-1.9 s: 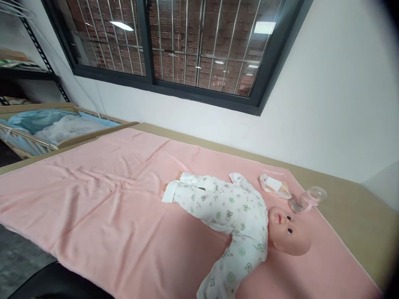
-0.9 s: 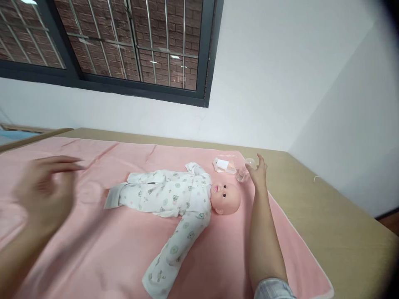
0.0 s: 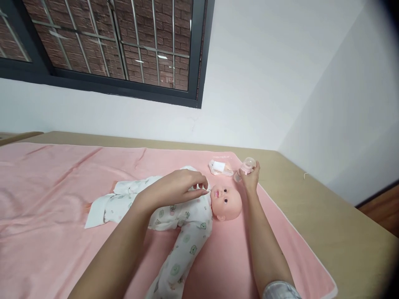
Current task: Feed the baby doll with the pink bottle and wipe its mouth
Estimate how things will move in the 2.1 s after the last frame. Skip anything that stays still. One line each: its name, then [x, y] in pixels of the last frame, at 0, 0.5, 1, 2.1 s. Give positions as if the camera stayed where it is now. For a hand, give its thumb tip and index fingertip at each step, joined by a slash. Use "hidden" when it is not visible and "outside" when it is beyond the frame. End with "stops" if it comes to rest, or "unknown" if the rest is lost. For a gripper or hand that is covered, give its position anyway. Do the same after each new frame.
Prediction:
pink baby bottle: [243, 173] [222, 161] [200, 168] [152, 164]
clear bottle cap: [249, 164] [235, 145] [211, 158] [235, 179]
left hand: [205, 189]/[204, 193] [204, 171]/[203, 153] [200, 177]/[205, 157] [152, 172]/[149, 161]
right hand: [240, 170]/[257, 161] [223, 159]/[240, 140] [201, 165]/[217, 142] [234, 174]/[242, 171]

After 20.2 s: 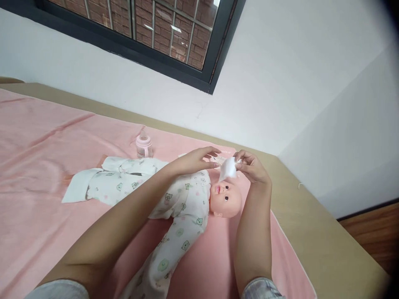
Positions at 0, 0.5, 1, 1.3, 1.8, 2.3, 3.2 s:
white wipe: [228, 169] [224, 172] [227, 162] [214, 170] [213, 190] [213, 192] [212, 187]
left hand: [220, 166]/[221, 154] [224, 178]/[221, 177] [234, 164]/[233, 163] [221, 169]/[211, 172] [217, 190]/[213, 191] [215, 192]/[210, 187] [211, 188]/[215, 187]
right hand: [235, 166]/[237, 161] [232, 165]/[230, 159] [226, 159]/[224, 142] [239, 157]/[238, 146] [223, 170]/[221, 165] stops

